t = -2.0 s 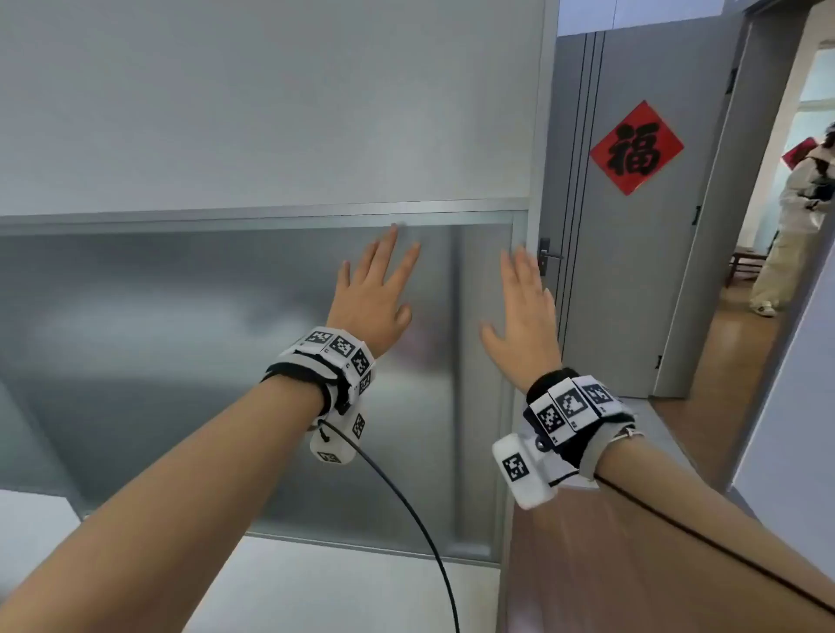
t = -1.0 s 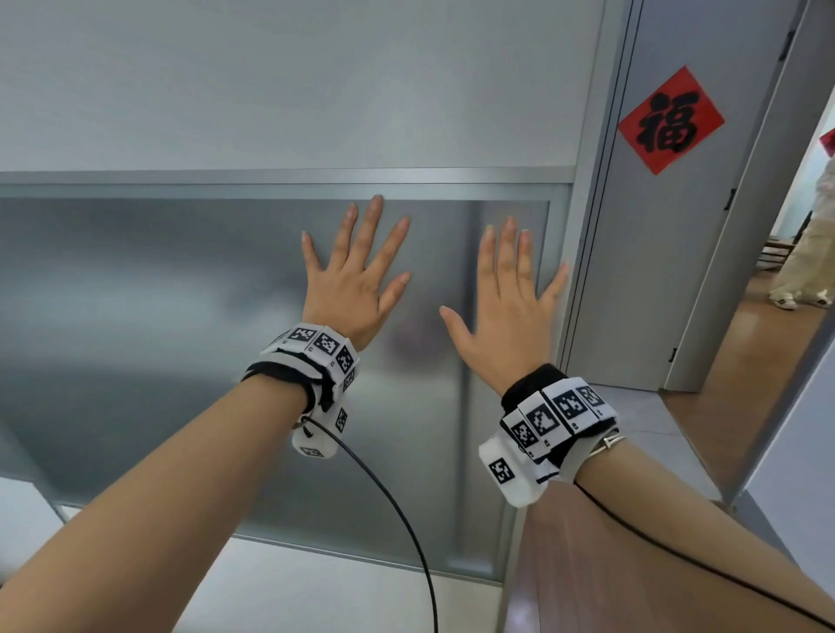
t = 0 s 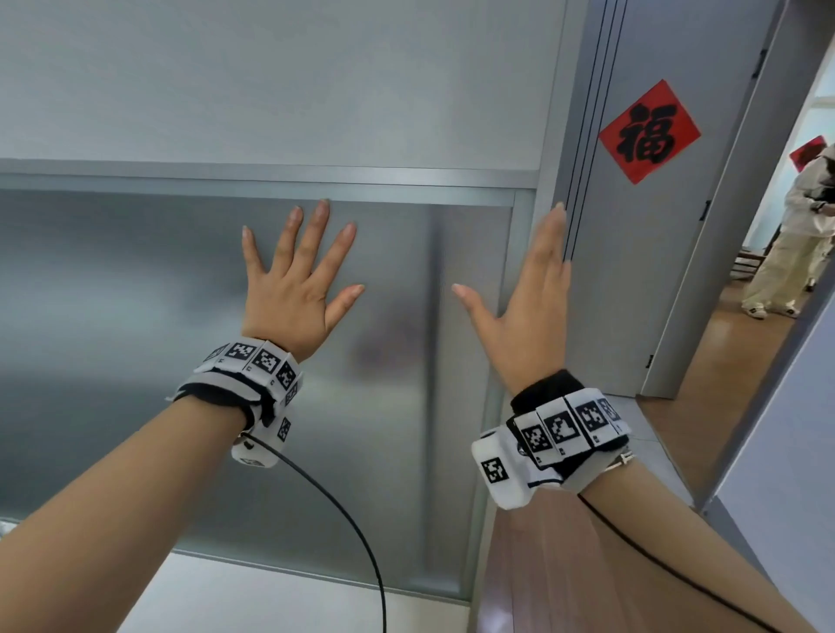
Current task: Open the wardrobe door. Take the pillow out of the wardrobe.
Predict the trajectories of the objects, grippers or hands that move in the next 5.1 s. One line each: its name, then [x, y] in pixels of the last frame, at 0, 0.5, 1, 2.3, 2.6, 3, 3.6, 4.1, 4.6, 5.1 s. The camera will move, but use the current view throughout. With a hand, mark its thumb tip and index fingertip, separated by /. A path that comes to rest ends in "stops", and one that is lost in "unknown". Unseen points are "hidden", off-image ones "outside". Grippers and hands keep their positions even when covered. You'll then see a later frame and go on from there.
sliding wardrobe door with frosted glass panel: [222, 333] [222, 333] [222, 333] [245, 328] [243, 322] [97, 337] outside outside outside outside
left hand: [360, 283]/[346, 221] [358, 280]/[346, 219] [418, 281]/[418, 214] [533, 317]/[516, 222] [498, 310]/[462, 214] [350, 300]/[306, 216] [173, 277]/[128, 210] [36, 272]/outside outside outside
right hand: [463, 276]/[557, 215] [518, 285]/[560, 220] [520, 271]/[552, 213] [523, 278]/[507, 277] [494, 320]/[478, 302] [366, 329]/[347, 294] [203, 327]/[188, 281] [87, 320]/[60, 281] outside outside

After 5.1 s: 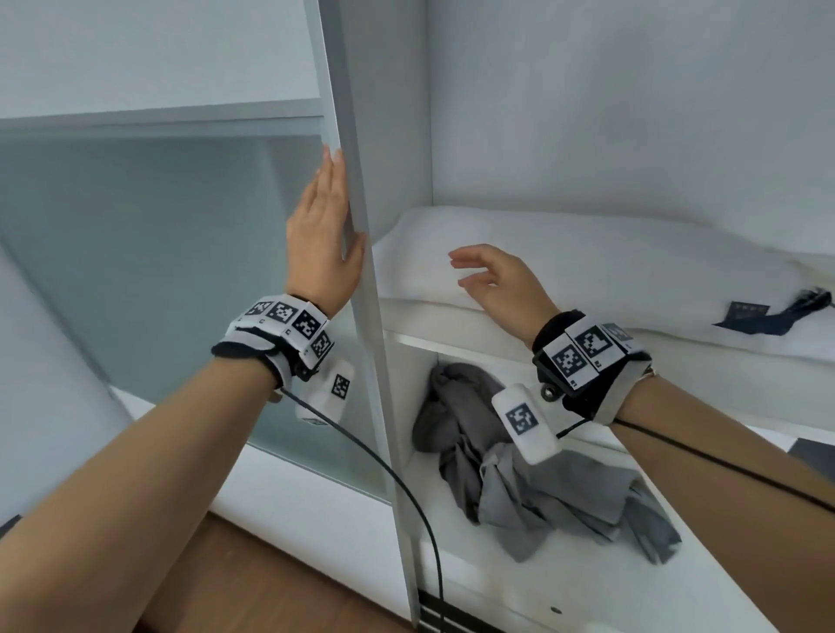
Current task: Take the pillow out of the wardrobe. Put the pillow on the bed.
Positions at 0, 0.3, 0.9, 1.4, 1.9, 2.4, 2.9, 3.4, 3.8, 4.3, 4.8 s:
sliding wardrobe door with frosted glass panel: [196, 268] [144, 266] [126, 273] [306, 288] stops
white pillow with dark tag: [594, 271] [594, 271] [594, 271] [594, 271] [540, 273] [537, 274] [527, 270] [307, 377] outside hidden hidden
left hand: [356, 233]/[332, 157] [312, 231]/[288, 158] [289, 229]/[259, 156] [440, 233]/[413, 200] [428, 238]/[372, 239] [422, 252]/[402, 257] [403, 261]/[386, 265] unknown
right hand: [473, 282]/[448, 258] [456, 288]/[431, 275] [463, 288]/[435, 284] [684, 268]/[668, 259] [720, 266]/[796, 288] [698, 293]/[723, 308] [778, 290]/[785, 287] [727, 400]/[715, 354] outside outside outside

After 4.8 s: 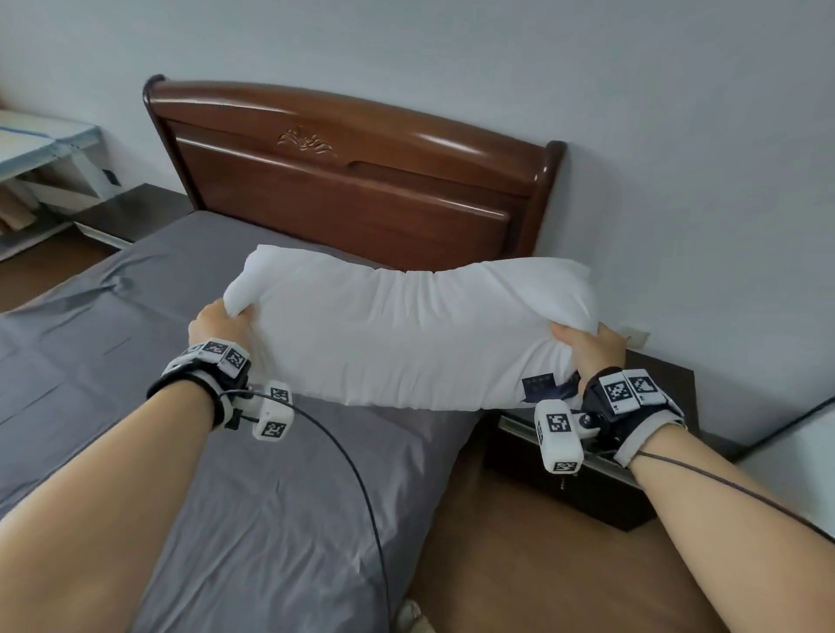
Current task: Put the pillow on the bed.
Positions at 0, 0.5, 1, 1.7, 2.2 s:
white pillow with dark tag: [411, 335] [405, 281] [404, 276] [397, 294] [393, 294]
left hand: [245, 308]/[247, 319] [299, 256]/[298, 273] [327, 253]/[324, 263] [320, 265]/[314, 273] [319, 272]/[309, 278]
right hand: [547, 324]/[561, 321] [500, 270]/[500, 275] [471, 289]/[471, 291] [455, 322]/[462, 313] [448, 322]/[462, 321]

